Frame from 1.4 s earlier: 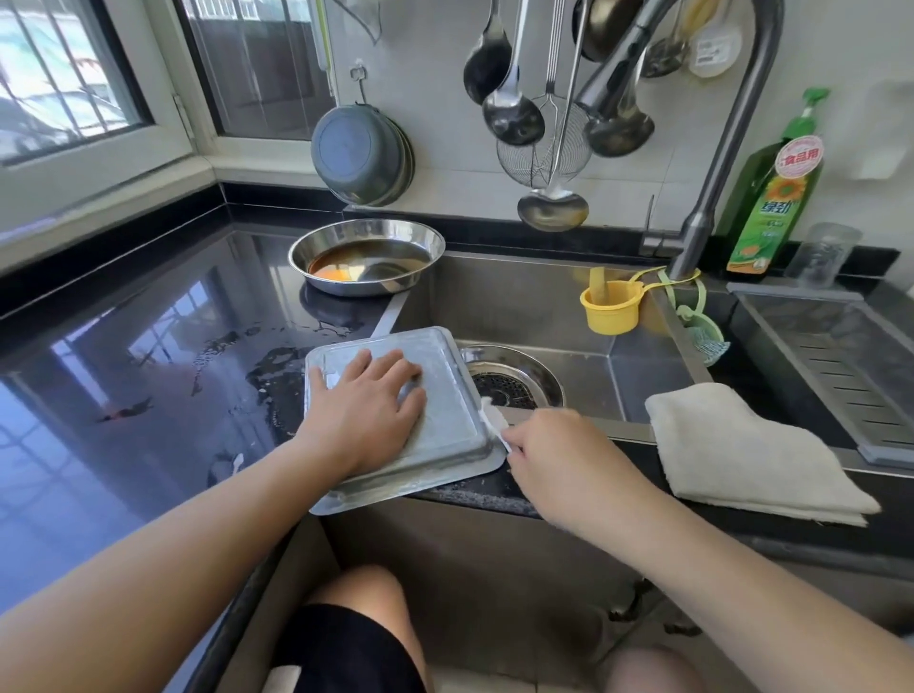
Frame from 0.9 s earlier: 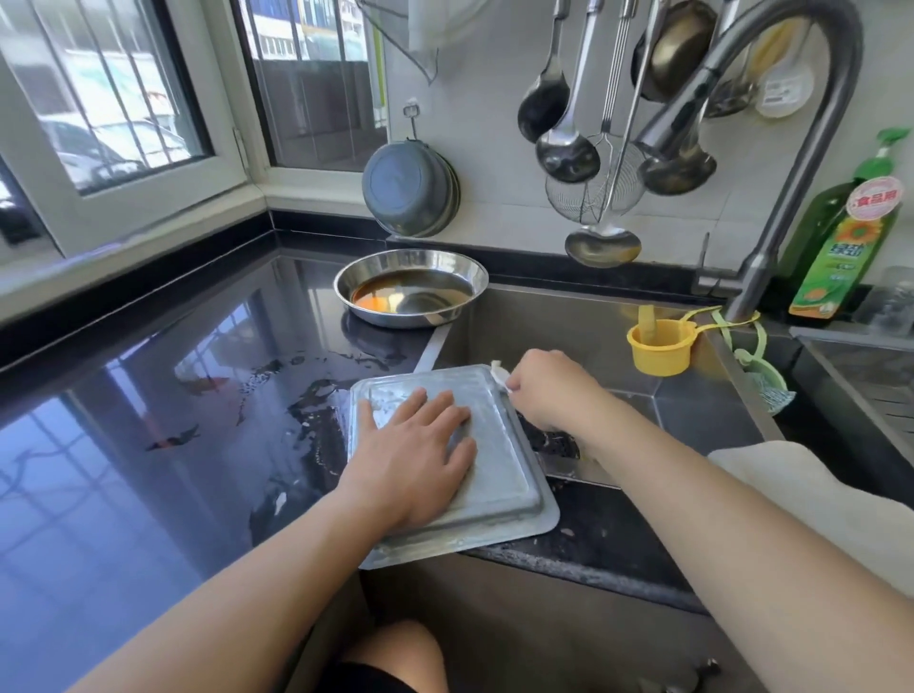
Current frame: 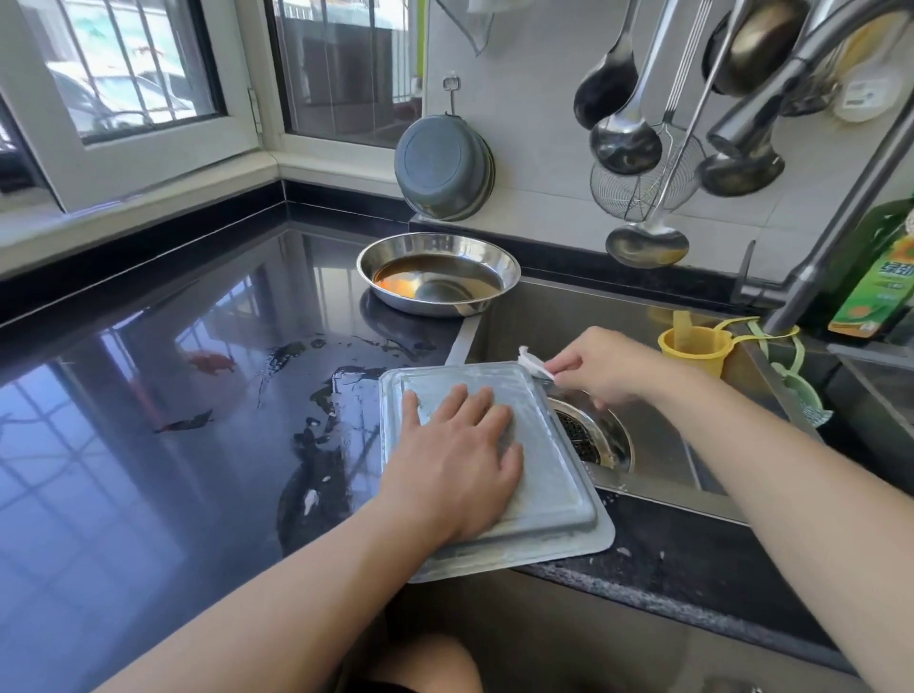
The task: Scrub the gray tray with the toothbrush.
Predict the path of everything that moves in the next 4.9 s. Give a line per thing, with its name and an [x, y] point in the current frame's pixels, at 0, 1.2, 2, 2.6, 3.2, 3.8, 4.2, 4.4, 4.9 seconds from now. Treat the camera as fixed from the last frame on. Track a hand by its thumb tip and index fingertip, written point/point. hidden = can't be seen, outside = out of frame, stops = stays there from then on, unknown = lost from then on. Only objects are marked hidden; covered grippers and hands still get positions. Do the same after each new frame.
gray metal tray: [488, 464] [484, 461] [481, 462] [481, 459] [476, 460] [481, 461] [497, 462] [524, 419] [461, 377]
white toothbrush: [540, 369] [541, 361] [546, 386] [621, 515] [536, 554] [624, 513] [629, 399] [643, 396] [653, 392]
left hand: [516, 436]/[507, 411] [510, 431]/[503, 412] [507, 431]/[503, 410] [506, 430]/[500, 408] [504, 430]/[501, 407] [509, 435]/[500, 402] [447, 553]/[514, 470] [467, 482]/[502, 422] [384, 423]/[398, 385]
right hand: [558, 377]/[536, 382] [572, 368]/[542, 361] [569, 407]/[544, 398] [655, 551]/[611, 508] [592, 546]/[539, 539] [675, 520]/[629, 511] [668, 433]/[640, 405] [679, 430]/[656, 400] [687, 428]/[668, 395]

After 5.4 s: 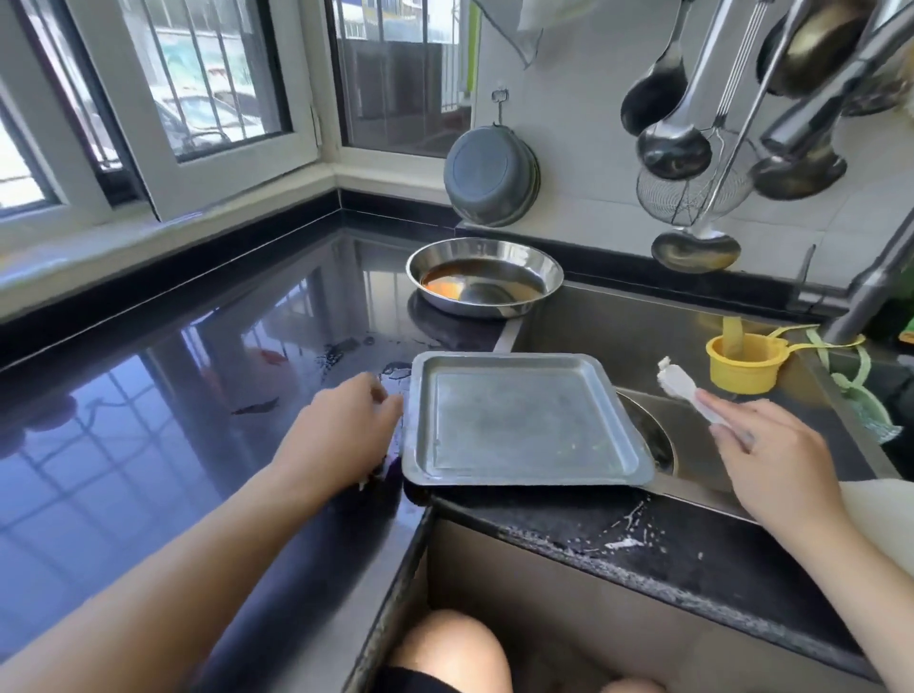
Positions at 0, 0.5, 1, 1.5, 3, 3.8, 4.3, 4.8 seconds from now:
gray metal tray: [521, 419] [500, 415] [505, 419] [498, 415] [506, 425] [514, 428] stops
white toothbrush: [691, 393] [418, 425] [435, 374] [424, 354] [428, 360] [401, 416] [428, 470] [489, 469]
left hand: [394, 396]/[386, 408] [424, 444]/[384, 463] [424, 439]/[389, 460] [409, 431]/[385, 459] [399, 430]/[376, 459] [431, 380]/[410, 399] [428, 387]/[403, 398] [428, 383]/[405, 405]
right hand: [720, 429]/[699, 393] [462, 424]/[418, 420] [466, 374]/[426, 368] [455, 353]/[420, 345] [457, 366]/[426, 357] [438, 416]/[399, 408] [473, 463]/[426, 468] [532, 470]/[488, 469]

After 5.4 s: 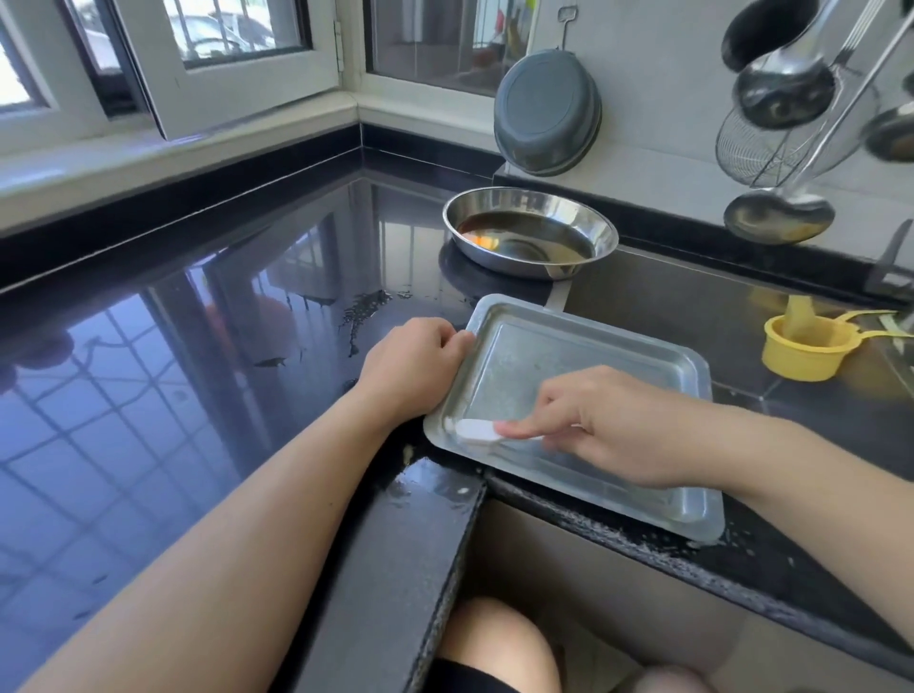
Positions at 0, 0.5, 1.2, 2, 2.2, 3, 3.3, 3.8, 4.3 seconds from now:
gray metal tray: [578, 412] [575, 424] [586, 451] [592, 442] [588, 440] [593, 443] [592, 442] [595, 440] [589, 424]
white toothbrush: [486, 430] [476, 404] [469, 411] [533, 334] [544, 341] [599, 366] [532, 313] [538, 322] [678, 364]
left hand: [467, 329]/[442, 367] [463, 334]/[436, 370] [469, 340]/[446, 375] [487, 341]/[449, 375] [492, 360]/[456, 375] [489, 356]/[491, 359] [490, 357]/[486, 361] stops
right hand: [533, 434]/[484, 425] [526, 388]/[467, 383] [500, 382]/[474, 392] [558, 316]/[531, 318] [601, 340]/[576, 334] [641, 369]/[623, 377] [574, 329]/[570, 338] [579, 340]/[570, 342] [718, 378]/[705, 378]

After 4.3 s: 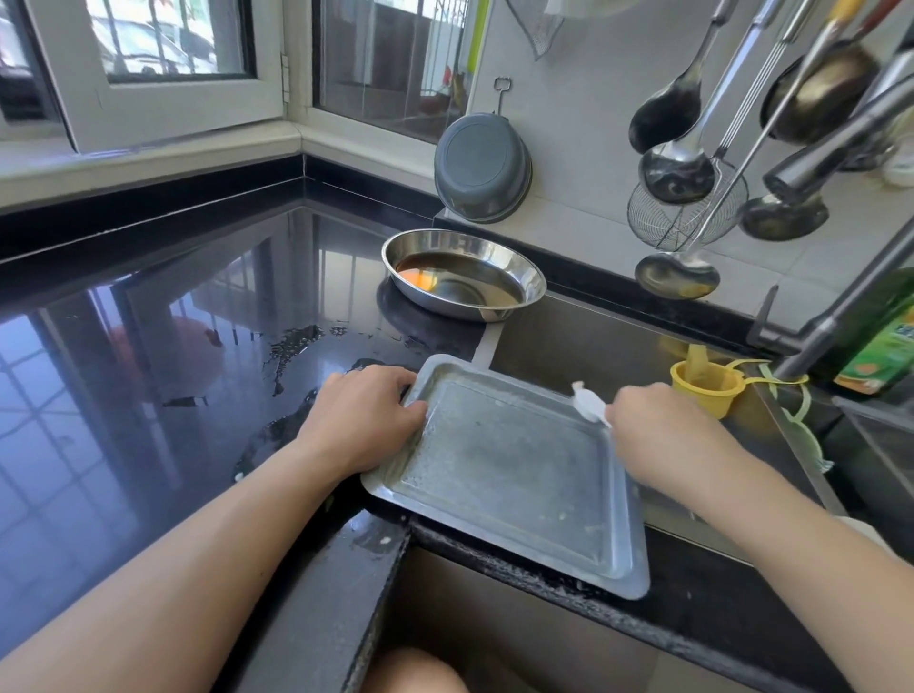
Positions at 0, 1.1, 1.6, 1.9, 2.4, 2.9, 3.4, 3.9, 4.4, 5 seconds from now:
white toothbrush: [594, 407] [448, 412] [476, 389] [438, 477] [439, 483] [416, 485] [489, 521] [512, 513] [447, 486] [459, 437]
left hand: [418, 393]/[412, 399] [406, 374]/[419, 370] [404, 377]/[414, 382] [405, 376]/[417, 374] [406, 376]/[418, 372] [409, 375]/[418, 367] [407, 377]/[421, 374] [414, 381]/[427, 378] [415, 380]/[422, 376] [419, 382]/[423, 371]
right hand: [627, 422]/[617, 420] [481, 415]/[467, 424] [504, 394]/[489, 396] [463, 469]/[439, 467] [465, 479]/[437, 472] [450, 487]/[417, 473] [521, 525]/[485, 520] [540, 516]/[509, 512] [482, 484]/[462, 482] [487, 439]/[472, 440]

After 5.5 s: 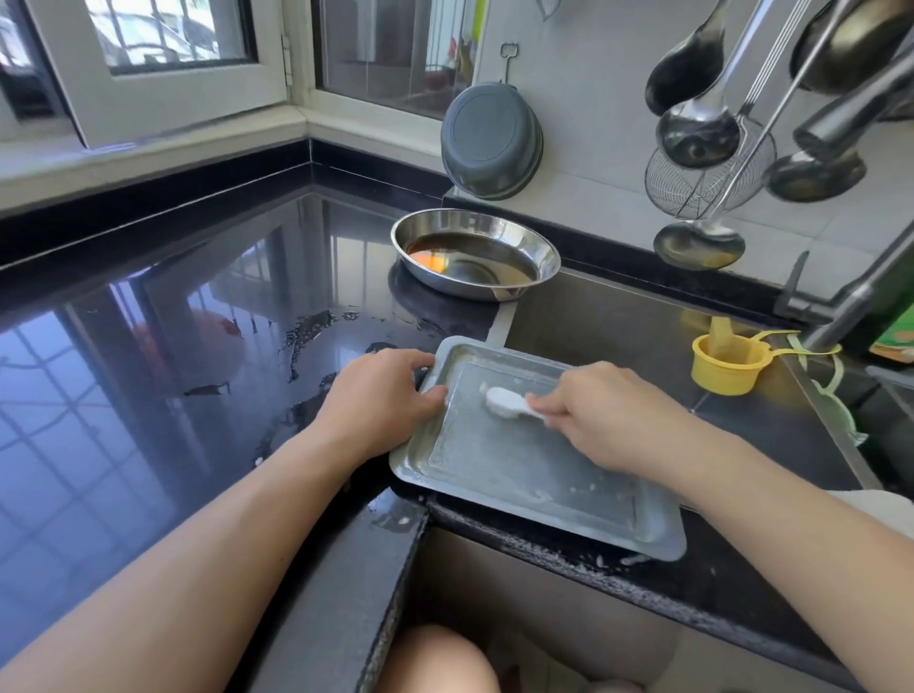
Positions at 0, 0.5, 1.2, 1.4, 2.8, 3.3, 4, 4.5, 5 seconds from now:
white toothbrush: [514, 404] [527, 418] [517, 460] [538, 440] [485, 364] [572, 389] [546, 423] [561, 394] [482, 357]
left hand: [441, 379]/[441, 362] [441, 380]/[440, 365] [441, 375]/[442, 349] [441, 374]/[442, 353] [439, 379]/[439, 377] [445, 377]/[441, 371] [443, 379]/[437, 381] [442, 381]/[437, 376] [453, 389]/[450, 370]
right hand: [538, 403]/[518, 401] [558, 419]/[535, 414] [545, 468]/[515, 455] [559, 443]/[535, 434] [510, 364]/[500, 362] [592, 387]/[587, 392] [571, 432]/[549, 428] [586, 395]/[580, 409] [534, 359]/[510, 358]

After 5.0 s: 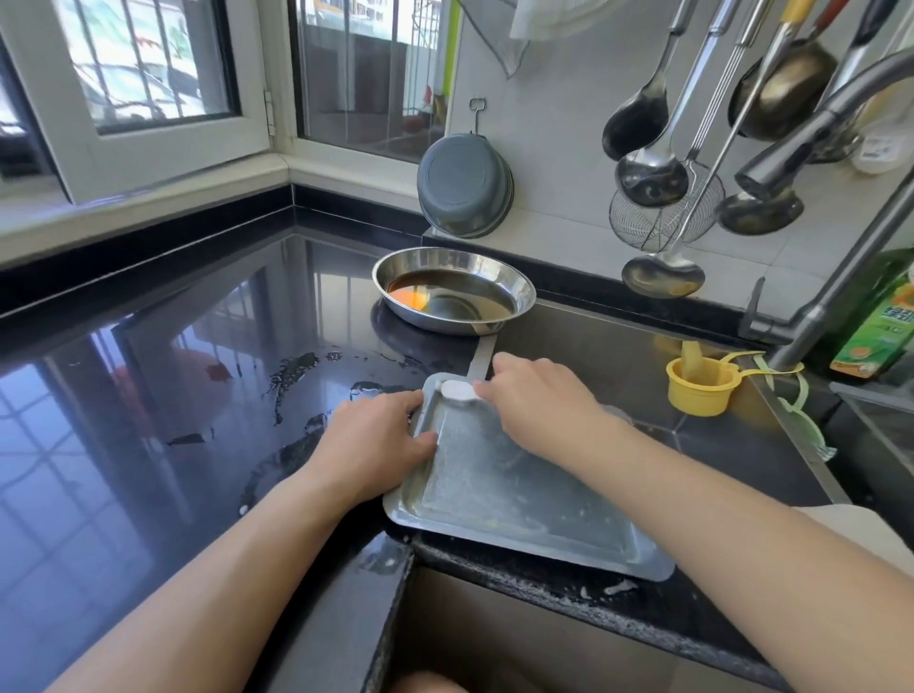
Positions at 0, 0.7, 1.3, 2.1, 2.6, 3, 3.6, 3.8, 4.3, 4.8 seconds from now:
gray metal tray: [526, 472] [522, 467] [525, 472] [525, 471] [523, 470] [519, 470] [519, 470] [518, 469] [517, 466] [507, 458]
white toothbrush: [463, 391] [601, 418] [495, 408] [614, 404] [632, 436] [642, 451] [629, 439] [671, 529] [677, 531] [661, 505]
left hand: [435, 425]/[432, 406] [437, 428]/[452, 403] [435, 432]/[475, 420] [434, 431]/[473, 422] [441, 428]/[474, 424] [435, 427]/[473, 422] [441, 424]/[475, 415] [439, 425]/[474, 417] [434, 426]/[468, 415] [443, 440]/[446, 426]
right hand: [512, 392]/[490, 391] [638, 419]/[605, 398] [523, 408]/[504, 407] [652, 412]/[617, 391] [668, 442]/[625, 422] [678, 467]/[633, 441] [664, 451]/[623, 427] [716, 559]/[664, 526] [711, 569]/[663, 523] [698, 534]/[648, 487]

